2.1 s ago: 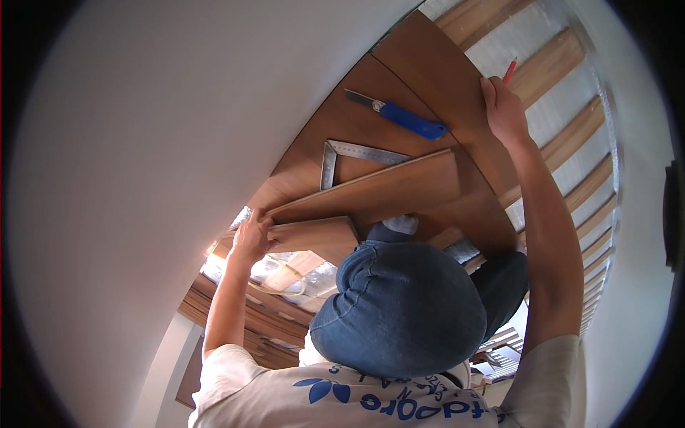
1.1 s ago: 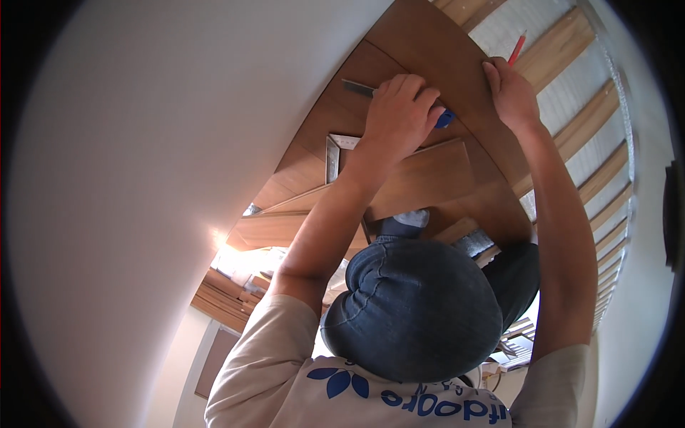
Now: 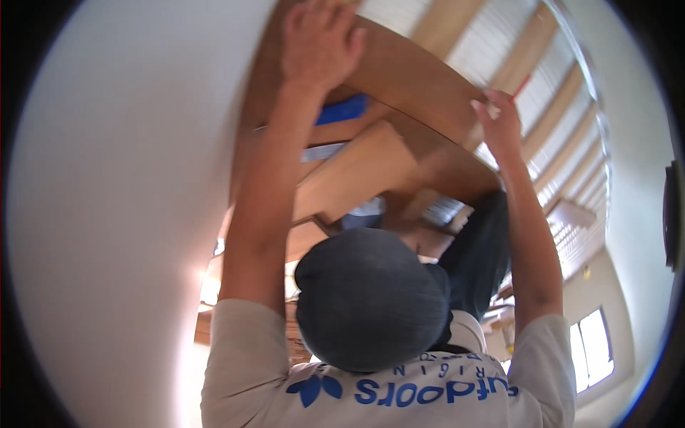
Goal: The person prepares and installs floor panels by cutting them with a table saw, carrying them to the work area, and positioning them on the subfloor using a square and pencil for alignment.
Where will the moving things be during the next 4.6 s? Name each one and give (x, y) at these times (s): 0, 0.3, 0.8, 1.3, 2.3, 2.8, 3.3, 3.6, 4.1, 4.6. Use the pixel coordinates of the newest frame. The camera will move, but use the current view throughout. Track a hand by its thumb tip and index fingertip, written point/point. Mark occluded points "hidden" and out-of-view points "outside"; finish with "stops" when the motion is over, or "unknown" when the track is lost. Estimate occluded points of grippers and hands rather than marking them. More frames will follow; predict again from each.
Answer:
red pencil: (519, 89) (515, 100) (510, 102) (514, 111) (511, 113) (509, 107) (501, 102) (507, 99) (479, 49) (475, 99)
short brown floor panel: (396, 73) (405, 77) (400, 76) (394, 70) (395, 74) (393, 71) (388, 69) (385, 69) (361, 55) (384, 68)
left hand: (357, 30)/(348, 5) (359, 28)/(356, 5) (357, 31)/(353, 9) (368, 41)/(360, 11) (362, 36)/(357, 14) (355, 29)/(353, 11) (353, 37)/(349, 13) (349, 77)/(336, 38) (350, 98)/(330, 56) (332, 90)/(313, 53)
right hand: (473, 103)/(486, 90) (464, 114)/(482, 98) (460, 112)/(479, 96) (472, 117)/(484, 98) (465, 113)/(478, 98) (461, 114)/(476, 98) (460, 111)/(476, 95) (468, 105)/(481, 89) (459, 38)/(486, 24) (446, 125)/(443, 103)

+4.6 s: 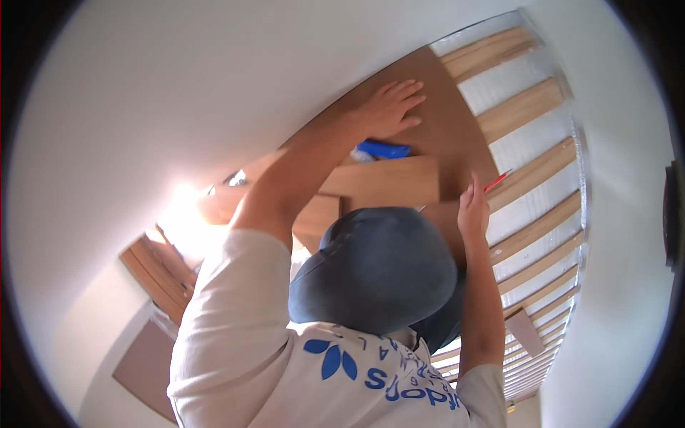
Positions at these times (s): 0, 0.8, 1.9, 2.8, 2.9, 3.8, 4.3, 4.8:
red pencil: (495, 183) (461, 222) (437, 231) hidden hidden (447, 246) stops
long brown floor panel: (348, 182) (348, 182) (316, 187) (480, 255) (482, 266) (504, 139) (499, 143) (498, 147)
short brown floor panel: (312, 216) (279, 233) (278, 299) (278, 299) (278, 299) hidden hidden hidden
left hand: (413, 121)/(417, 91) (278, 234)/(276, 198) (264, 212)/(257, 192) (453, 236)/(462, 222) (474, 204)/(484, 190) (458, 113)/(453, 83) (457, 114)/(456, 83) (457, 114)/(458, 85)
right hand: (468, 189)/(473, 174) (443, 235)/(450, 224) (432, 234)/(439, 227) (459, 232)/(479, 236) (492, 249)/(505, 257) (540, 163)/(537, 171) (533, 163)/(531, 169) (532, 165)/(531, 173)

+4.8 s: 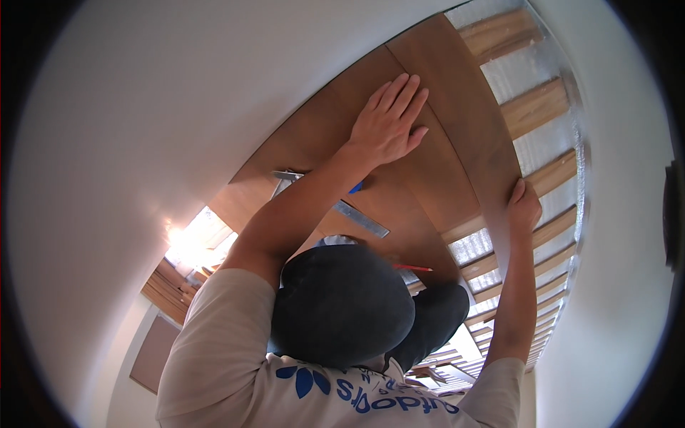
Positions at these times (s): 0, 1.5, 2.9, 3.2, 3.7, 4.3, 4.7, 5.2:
long brown floor panel: (484, 144) (474, 140) (470, 148) (471, 148) (469, 147) (474, 153) (483, 163) (481, 174)
right hand: (519, 178)/(519, 185) (482, 124)/(500, 121) (481, 122)/(500, 120) (480, 123)/(499, 121) (479, 122)/(497, 121) (475, 120)/(493, 119) (478, 122)/(493, 118) (488, 117)/(521, 117)

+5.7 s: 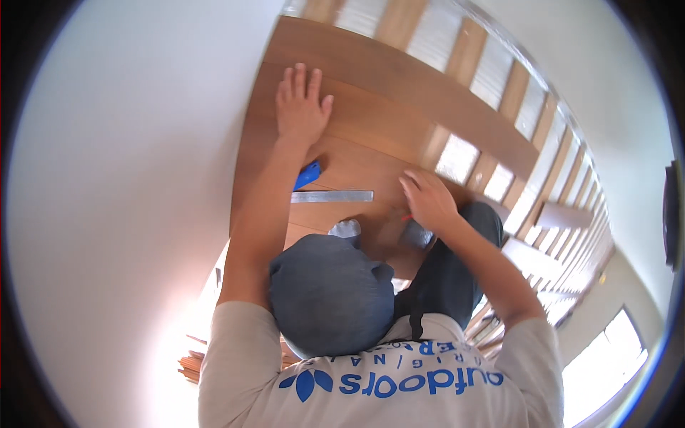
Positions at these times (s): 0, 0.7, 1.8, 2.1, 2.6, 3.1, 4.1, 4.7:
red pencil: (408, 217) hidden (465, 105) (457, 110) (456, 112) (457, 111) stops
metal try square: (317, 197) (317, 197) (326, 181) (426, 101) (427, 104) stops
long brown floor panel: (417, 88) (417, 88) (426, 97) (427, 101) stops
left hand: (328, 95)/(318, 70) (290, 289)/(268, 277) (290, 180)/(278, 170) (419, 64)/(422, 51) (429, 68)/(436, 61) (431, 69)/(436, 59) (430, 70)/(438, 61) (417, 56)/(436, 56)
right hand: (407, 198)/(405, 178) (420, 203)/(425, 197) (469, 113)/(474, 100) (462, 116)/(469, 99) (460, 119)/(469, 101) (462, 117)/(469, 101) (459, 98)/(461, 93) (459, 107)/(463, 98)

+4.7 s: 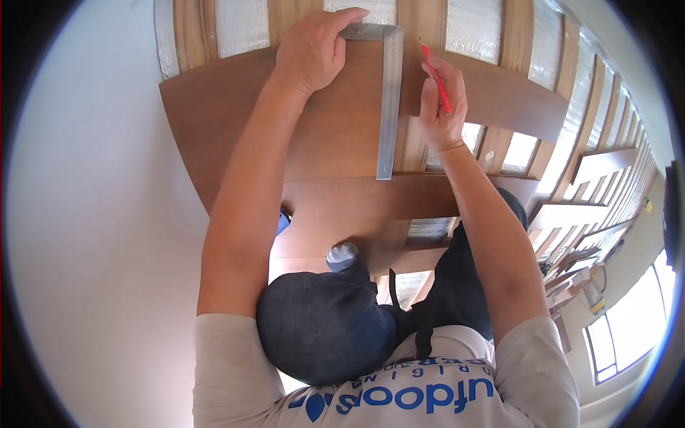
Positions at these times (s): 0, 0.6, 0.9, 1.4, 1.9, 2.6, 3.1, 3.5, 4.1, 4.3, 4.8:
red pencil: (436, 79) (439, 79) (440, 80) (441, 80) (441, 81) (418, 89) (415, 90) (415, 88) (373, 201) (362, 196) (335, 220)
metal try square: (391, 82) (390, 80) (389, 82) (389, 83) (389, 84) (391, 82) (391, 81) (390, 82) (326, 89) (268, 145) (277, 158)
left hand: (336, 31)/(364, 16) (367, 40)/(366, 25) (366, 38)/(366, 24) (358, 38)/(361, 24) (359, 39)/(359, 24) (362, 39)/(360, 25) (367, 38)/(365, 24) (367, 37)/(367, 23) (269, 82)/(257, 68) (236, 189)/(224, 180) (336, 299)/(299, 295)
right hand: (429, 77)/(430, 61) (430, 78)/(432, 61) (430, 77)/(432, 61) (429, 77)/(432, 61) (430, 76)/(432, 61) (407, 87)/(410, 67) (406, 88)/(408, 66) (409, 89)/(410, 67) (376, 230)/(368, 204) (371, 218)/(358, 195) (355, 220)/(341, 196)

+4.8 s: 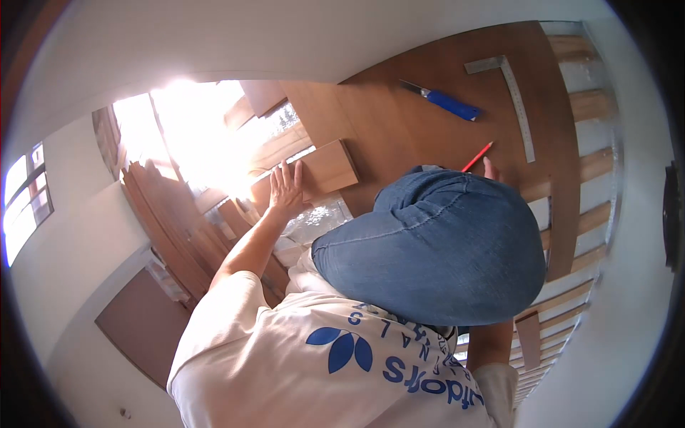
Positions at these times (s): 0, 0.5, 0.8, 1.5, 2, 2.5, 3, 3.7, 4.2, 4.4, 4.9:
short brown floor panel: (306, 179) (462, 148) (543, 132) (574, 97) (564, 85) (562, 77) (574, 88) (585, 97) (583, 94) stops
left hand: (310, 206)/(298, 161) (416, 170)/(430, 124) (543, 187)/(581, 175) (549, 87)/(548, 59) (547, 89)/(547, 60) (547, 89)/(549, 61) (541, 82)/(546, 55) (542, 79)/(548, 55) (540, 80)/(546, 55) (541, 81)/(548, 56) (543, 87)/(547, 59)
right hand: (468, 175)/(484, 156) (519, 164)/(532, 145) (580, 179)/(576, 177) (603, 120)/(599, 128) (593, 108)/(589, 112) (588, 103)/(588, 104) (578, 96)/(583, 98) (580, 91)/(589, 97) (582, 94)/(588, 98) (581, 94)/(588, 97) (570, 65)/(578, 66)

